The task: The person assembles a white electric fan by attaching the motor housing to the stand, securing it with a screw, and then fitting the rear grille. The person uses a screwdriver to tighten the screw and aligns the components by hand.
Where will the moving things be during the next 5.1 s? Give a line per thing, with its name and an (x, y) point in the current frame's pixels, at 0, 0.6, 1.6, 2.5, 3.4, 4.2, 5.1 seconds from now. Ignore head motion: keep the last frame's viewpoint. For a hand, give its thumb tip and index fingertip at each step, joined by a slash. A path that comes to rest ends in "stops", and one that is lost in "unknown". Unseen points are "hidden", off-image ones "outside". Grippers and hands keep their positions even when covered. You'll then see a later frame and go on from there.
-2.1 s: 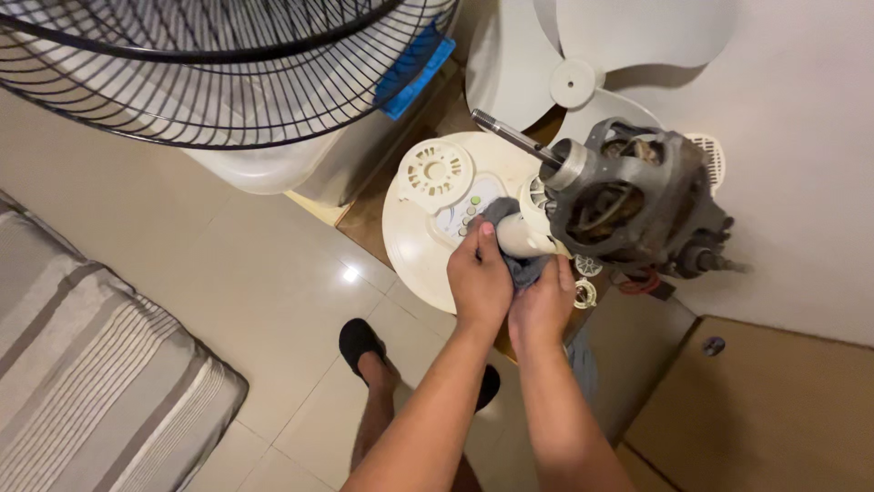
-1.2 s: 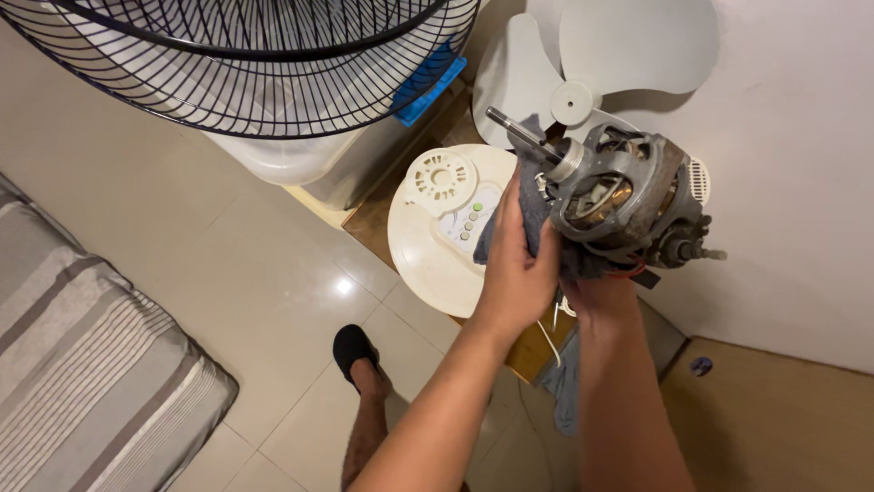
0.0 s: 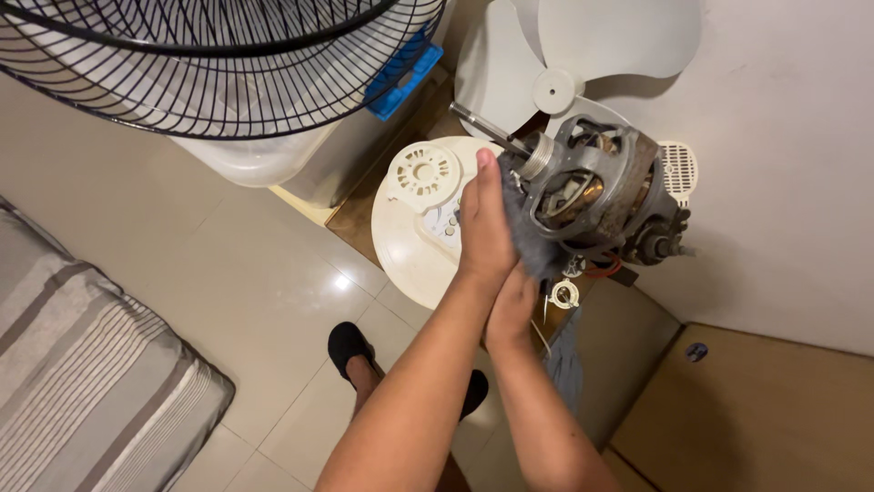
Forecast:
dark gray cloth: (530, 239) (509, 251) (508, 258) (480, 256) (480, 271) (350, 240) (411, 176)
round white slotted motor cover plate: (423, 174) (423, 174) (423, 174) (423, 174) (423, 174) (423, 174) (430, 196)
left hand: (483, 153)/(532, 170) (483, 178)/(527, 204) (489, 211)/(505, 204) (501, 237)/(498, 211) (475, 267)/(464, 238) (316, 225)/(328, 233) (399, 162)/(408, 182)
right hand: (511, 259)/(500, 238) (506, 260)/(500, 238) (520, 259)/(502, 238) (522, 262)/(504, 248) (478, 294)/(473, 285) (399, 236)/(412, 204) (378, 224)/(430, 208)

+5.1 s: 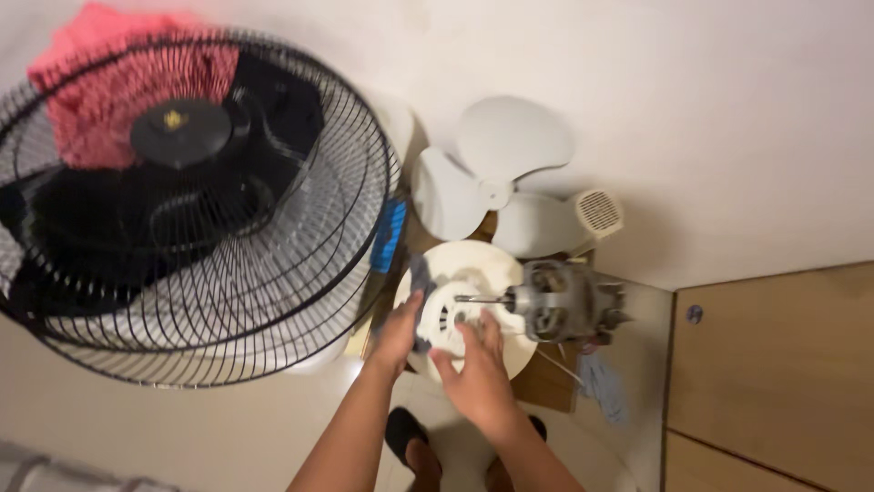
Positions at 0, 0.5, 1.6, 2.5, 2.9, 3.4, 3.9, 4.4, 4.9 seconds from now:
dark gray cloth: (419, 290) (429, 316) (492, 343) stops
round white slotted motor cover plate: (455, 317) (473, 327) (657, 400) (701, 375) (641, 385) (665, 380) (668, 391) (608, 393) (493, 369)
cream vented motor housing: (595, 216) (595, 216) (595, 216) (595, 216) (578, 227) (674, 227) (730, 270) (723, 295) (668, 313)
left hand: (415, 294)/(422, 298) (411, 289)/(423, 291) (741, 491)/(676, 366) (832, 414)/(693, 322) (739, 402)/(611, 347) (774, 422)/(646, 334) (791, 448)/(678, 336) (721, 462)/(625, 340) (566, 419)/(514, 332)
right hand: (434, 354)/(458, 324) (455, 366)/(484, 338) (732, 438)/(752, 394) (666, 245)/(673, 219) (569, 235)/(582, 190) (685, 234)/(713, 201) (773, 286)/(779, 269) (783, 340)/(777, 277) (721, 374)/(721, 283)

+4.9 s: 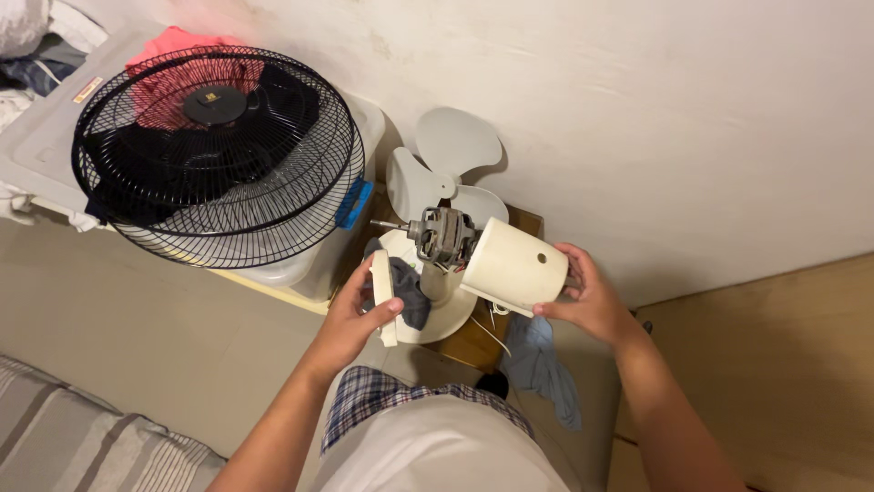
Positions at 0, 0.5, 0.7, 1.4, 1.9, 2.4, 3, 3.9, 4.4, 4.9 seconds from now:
round white slotted motor cover plate: (384, 295) (377, 292) (369, 281) (361, 265) (355, 247) (358, 243) (364, 237) (367, 224) (363, 230) (366, 277)
cream vented motor housing: (516, 268) (509, 262) (497, 252) (467, 240) (454, 236) stops
left hand: (399, 305)/(385, 255) (386, 294)/(381, 257) (372, 279)/(373, 251) (357, 253)/(366, 237) (348, 234)/(356, 217) (353, 229)/(364, 215) (371, 236)/(359, 201) (378, 224)/(368, 186) (373, 229)/(363, 193) (379, 274)/(353, 248)
right hand: (539, 308)/(554, 248) (530, 303)/(544, 242) (517, 292)/(531, 230) (490, 282)/(499, 216) (474, 281)/(488, 210) (470, 279)/(478, 209) (469, 273)/(474, 201) (460, 279)/(477, 203) stops

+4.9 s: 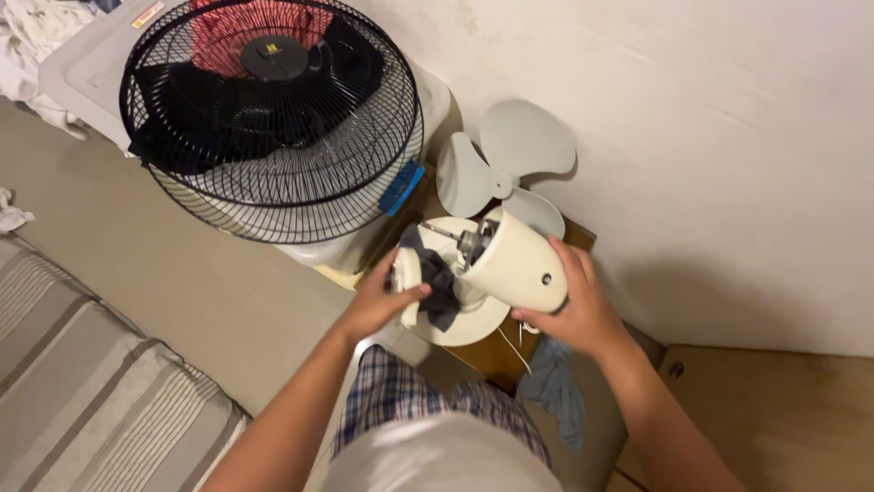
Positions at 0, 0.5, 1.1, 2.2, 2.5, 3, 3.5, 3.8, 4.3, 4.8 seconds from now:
round white slotted motor cover plate: (408, 284) (437, 210) (471, 217) hidden hidden hidden hidden hidden hidden (499, 264)
cream vented motor housing: (516, 265) (524, 269) (529, 273) (534, 268) (536, 275) (539, 279) (539, 280) (539, 275) (526, 247) (527, 261)
small metal screw: hidden hidden hidden hidden hidden (555, 331) (554, 333) (570, 307) (574, 276) (581, 229)
left hand: (424, 288)/(400, 248) (453, 235)/(415, 196) (482, 243)/(462, 200) (549, 287)/(502, 231) (548, 290)/(500, 239) (545, 295)/(505, 246) (544, 298)/(503, 247) (541, 295)/(497, 241) (546, 265)/(480, 222) (538, 271)/(477, 221)
right hand: (516, 316)/(554, 237) (522, 319)/(564, 243) (524, 320)/(565, 249) (546, 324)/(566, 238) (590, 309)/(595, 286) (549, 339)/(556, 327) (550, 336)/(554, 332) (576, 315)/(573, 314) (591, 223)/(578, 221) (600, 232)/(584, 234)

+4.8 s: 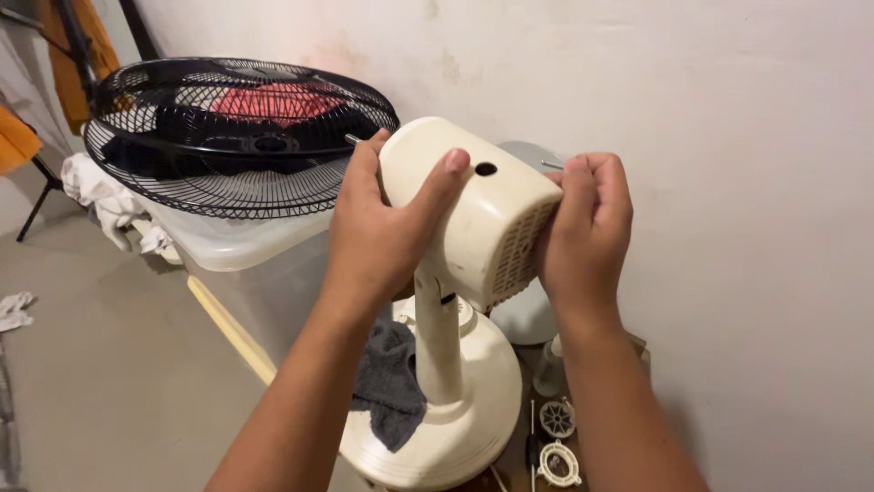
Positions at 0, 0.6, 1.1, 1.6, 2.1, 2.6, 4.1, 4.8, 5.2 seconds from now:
cream vented motor housing: (468, 208) (472, 208) (472, 207) (471, 209) (469, 210) (475, 235) (467, 213) (458, 204) (460, 208)
small metal screw: (552, 165) (549, 148) (547, 172) (554, 174) (556, 159) (582, 233) (582, 209) (563, 193) (576, 220)
left hand: (460, 160)/(396, 135) (498, 265)/(374, 134) (473, 256)/(394, 117) (465, 254)/(397, 124) (459, 247)/(384, 125) (491, 337)/(388, 184) (496, 298)/(384, 152) (484, 298)/(380, 138) (473, 281)/(380, 135)
right hand: (579, 162)/(561, 183) (572, 147)/(561, 165) (570, 176)/(562, 184) (572, 180)/(566, 193) (579, 162)/(567, 180) (608, 243)/(597, 239) (596, 222)/(582, 225) (578, 208)/(565, 211) (592, 234)/(583, 226)

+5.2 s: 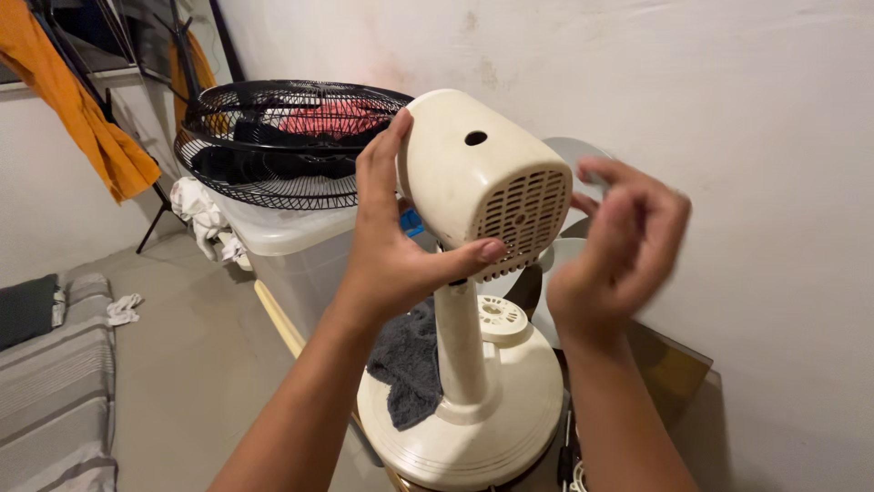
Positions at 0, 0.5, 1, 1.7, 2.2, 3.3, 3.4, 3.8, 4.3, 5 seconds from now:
cream vented motor housing: (482, 179) (478, 183) (502, 226) (298, 39) (383, 10) (283, 13) (278, 74) (362, 192) (414, 175) (522, 250)
small metal screw: (602, 183) (580, 168) (603, 191) (519, 134) (515, 123) (555, 140) (564, 157) (546, 210) (543, 271) (604, 325)
left hand: (496, 254)/(405, 111) (486, 259)/(395, 126) (523, 337)/(422, 179) (203, 127)/(252, 56) (290, 43)/(370, 14) (178, 49)/(282, 1) (200, 103)/(252, 37) (405, 268)/(257, 124) (465, 296)/(256, 93) (547, 362)/(393, 164)
right hand: (619, 195)/(611, 191) (608, 176)/(579, 168) (624, 197)/(600, 194) (537, 134)/(520, 134) (535, 120)/(515, 127) (580, 137)/(554, 146) (589, 154)/(567, 162) (566, 212)/(557, 213) (567, 285)/(580, 270) (602, 333)/(632, 316)

